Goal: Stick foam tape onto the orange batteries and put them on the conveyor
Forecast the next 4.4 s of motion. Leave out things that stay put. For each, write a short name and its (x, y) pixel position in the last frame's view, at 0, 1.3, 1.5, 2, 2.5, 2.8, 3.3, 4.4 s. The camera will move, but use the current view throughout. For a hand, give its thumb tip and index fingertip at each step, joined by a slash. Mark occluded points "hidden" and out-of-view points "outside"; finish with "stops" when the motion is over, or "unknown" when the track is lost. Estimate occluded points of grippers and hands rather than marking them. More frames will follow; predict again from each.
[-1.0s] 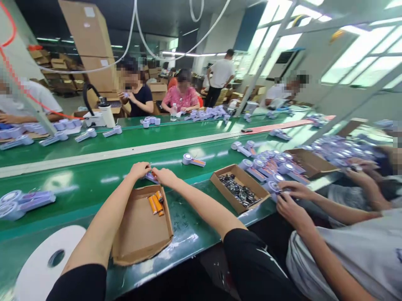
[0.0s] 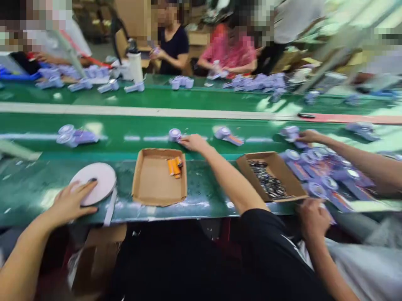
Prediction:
white foam tape roll: (93, 182) (110, 173) (118, 174) (127, 174) (130, 174) (131, 173) (130, 175) (96, 185)
orange battery: hidden (172, 168) (170, 167) (175, 172) (168, 172) (165, 178) (178, 172) (235, 186)
orange battery: hidden (168, 170) (171, 193) stops
purple handheld fan housing: (178, 136) (204, 140) stops
purple handheld fan housing: (77, 140) (77, 140) (77, 140) (77, 140) (77, 140) (77, 140) (77, 140) (120, 137)
left hand: (94, 205)/(97, 189) (123, 199)/(115, 176) (125, 197)/(121, 177) (130, 195)/(130, 177) (133, 194)/(134, 177) (133, 194)/(136, 176) (151, 196)/(139, 179) (116, 144)/(121, 139)
right hand: (181, 145)/(180, 145) (168, 180)/(164, 162) (166, 173)/(163, 160) (181, 154)/(170, 176) (165, 177)/(163, 171) (163, 180)/(160, 173) (173, 174)/(173, 166) (237, 186)/(238, 179)

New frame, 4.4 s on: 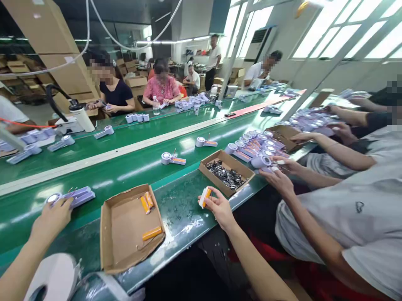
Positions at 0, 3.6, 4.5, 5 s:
white foam tape roll: (50, 283) (71, 246) (40, 290) (18, 292)
orange battery: (205, 197) (150, 177) stops
orange battery: (151, 234) (144, 240) (157, 211) (165, 194)
purple handheld fan housing: (75, 200) (146, 175) stops
purple handheld fan housing: (65, 195) (65, 195) (65, 195) (107, 183)
left hand: (72, 209)/(79, 200) (80, 276)/(75, 253) outside/(64, 286) (120, 184)/(119, 180)
right hand: (205, 198)/(206, 190) (148, 237)/(147, 236) unknown

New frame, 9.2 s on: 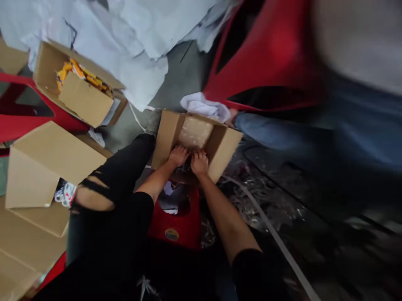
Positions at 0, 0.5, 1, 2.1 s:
left hand: (189, 153)/(189, 151) (194, 139)/(191, 143) (193, 139)/(192, 140) (181, 153)/(183, 149)
right hand: (193, 155)/(193, 152) (196, 139)/(195, 141) (196, 133)/(196, 134) (186, 154)/(182, 151)

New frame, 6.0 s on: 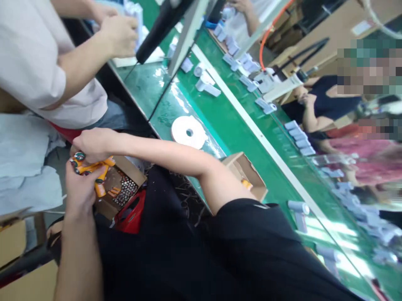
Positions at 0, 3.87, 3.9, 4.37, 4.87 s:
crumpled white paper: hidden (138, 223) (138, 221) (112, 175) (146, 160)
left hand: (105, 166)/(88, 153) (103, 203)/(107, 203) (102, 203)/(105, 204) (90, 192)/(106, 185) (104, 188)/(108, 187)
right hand: (84, 162)/(76, 160) (127, 216)/(131, 212) (127, 216)/(131, 212) (108, 181)/(112, 188) (135, 159)/(139, 154)

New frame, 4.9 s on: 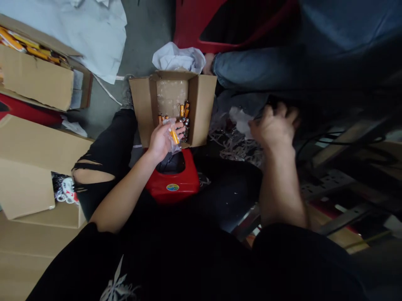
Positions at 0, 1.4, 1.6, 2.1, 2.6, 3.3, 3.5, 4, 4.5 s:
clear plastic bag: (172, 136) (127, 92) stops
right hand: (240, 113)/(252, 106) (182, 118)/(181, 114) (176, 121)/(174, 118) (171, 108)/(171, 106) (174, 121)/(175, 117) (176, 113)/(173, 112) (179, 110)/(177, 108) (176, 125)/(178, 117) (180, 124)/(178, 118)

